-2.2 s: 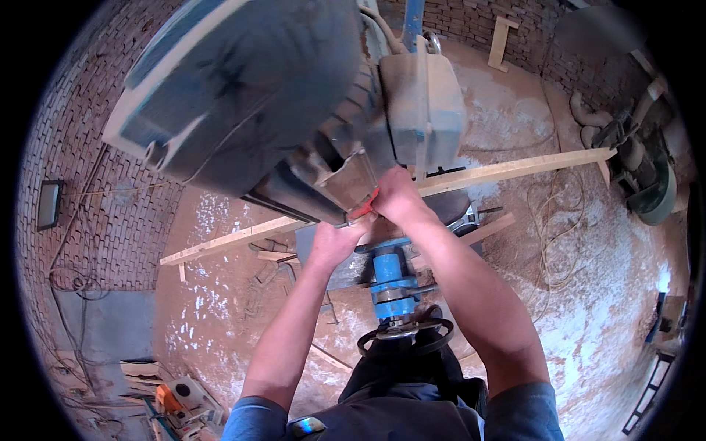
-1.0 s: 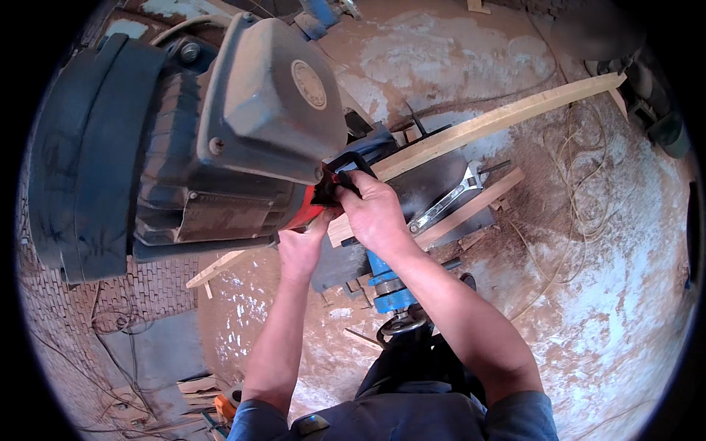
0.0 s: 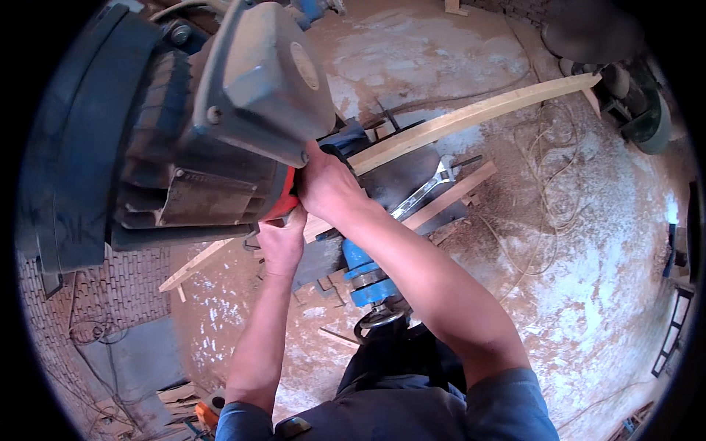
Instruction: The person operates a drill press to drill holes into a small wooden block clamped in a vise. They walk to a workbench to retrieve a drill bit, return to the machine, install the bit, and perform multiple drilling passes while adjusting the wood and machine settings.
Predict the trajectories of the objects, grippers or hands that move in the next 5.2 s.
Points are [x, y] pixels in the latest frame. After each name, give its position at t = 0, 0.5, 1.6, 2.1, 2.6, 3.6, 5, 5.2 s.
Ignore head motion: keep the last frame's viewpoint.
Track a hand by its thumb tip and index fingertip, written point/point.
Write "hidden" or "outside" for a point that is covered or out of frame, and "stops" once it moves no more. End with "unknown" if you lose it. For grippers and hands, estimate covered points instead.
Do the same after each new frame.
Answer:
small dark metal chuck key: hidden hidden [324, 176] [315, 173] hidden hidden [319, 172] [313, 167]
left hand: [305, 202]/[296, 192] [329, 204]/[320, 191] [312, 203]/[302, 189] [309, 204]/[299, 192] [312, 211]/[302, 196] [334, 198]/[333, 190] [308, 205]/[297, 192] [308, 205]/[296, 192]
right hand: [303, 172]/[305, 154] [339, 175]/[346, 170] [321, 180]/[318, 170] [310, 177]/[308, 166] [311, 174]/[309, 161] [346, 167]/[341, 154] [319, 176]/[315, 172] [316, 169]/[312, 164]

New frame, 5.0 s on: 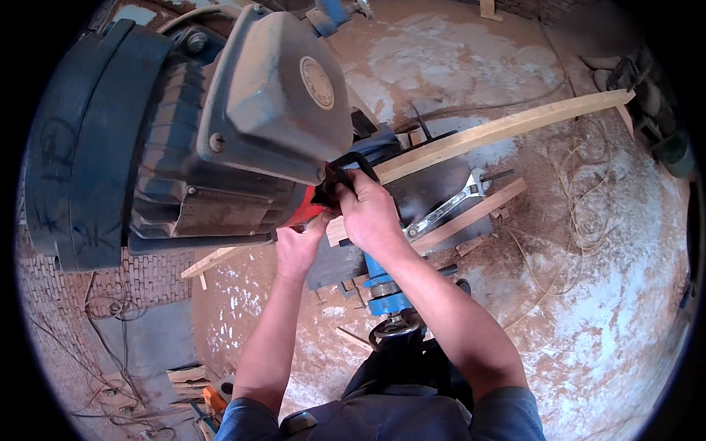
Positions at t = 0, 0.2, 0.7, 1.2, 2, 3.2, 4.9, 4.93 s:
small dark metal chuck key: [342, 180] [336, 174] [321, 180] hidden hidden hidden hidden hidden
left hand: [329, 212]/[320, 198] [329, 213]/[319, 198] [321, 216]/[311, 200] [325, 211]/[315, 199] [348, 206]/[343, 195] [339, 211]/[325, 196] [347, 210]/[335, 198] [347, 208]/[337, 198]
right hand: [342, 184]/[338, 179] [339, 177]/[335, 171] [327, 182]/[323, 170] [321, 166]/[329, 161] [371, 137]/[351, 140] [347, 159]/[342, 153] [346, 171]/[344, 157] [346, 172]/[343, 156]

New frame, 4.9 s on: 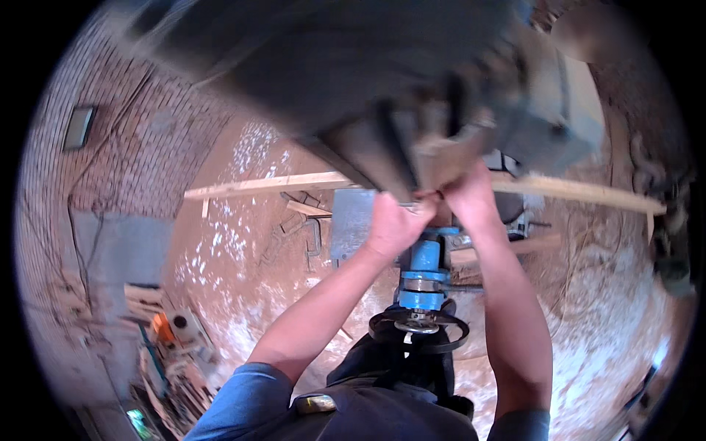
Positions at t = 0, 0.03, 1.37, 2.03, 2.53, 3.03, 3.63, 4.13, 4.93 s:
small dark metal chuck key: hidden hidden hidden hidden [457, 156] [445, 166] [443, 163] hidden hidden
left hand: [432, 201]/[421, 185] [434, 199]/[424, 185] [439, 189]/[422, 144] [430, 197]/[422, 182] [420, 193]/[406, 171] [413, 193]/[397, 164] [414, 191]/[387, 162] [404, 191]/[384, 173] [414, 209]/[434, 189]
right hand: [440, 166]/[440, 151] [439, 166]/[441, 150] [490, 163]/[491, 151] [435, 157]/[438, 152] [461, 158]/[452, 155] [444, 174]/[437, 168] [443, 168]/[438, 162] [431, 168]/[430, 159] [416, 140]/[416, 138]

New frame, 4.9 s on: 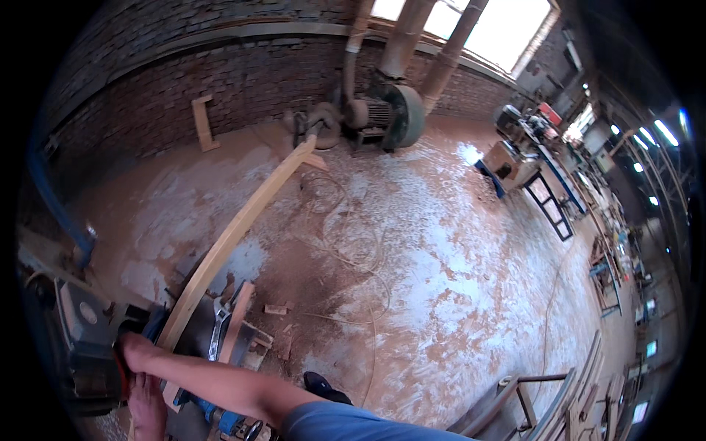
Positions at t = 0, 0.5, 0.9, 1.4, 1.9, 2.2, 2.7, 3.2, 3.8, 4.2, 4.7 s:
left hand: [156, 391]/[149, 371] [137, 356]/[132, 335] [132, 335]/[124, 325] [201, 363]/[194, 345] [297, 406]/[298, 389] [303, 414]/[306, 399] [292, 412]/[297, 397] [354, 420]/[371, 410] outside unknown
right hand: [120, 355]/[121, 352] [149, 345]/[151, 337] [334, 402]/[335, 398] outside outside outside outside outside outside unknown

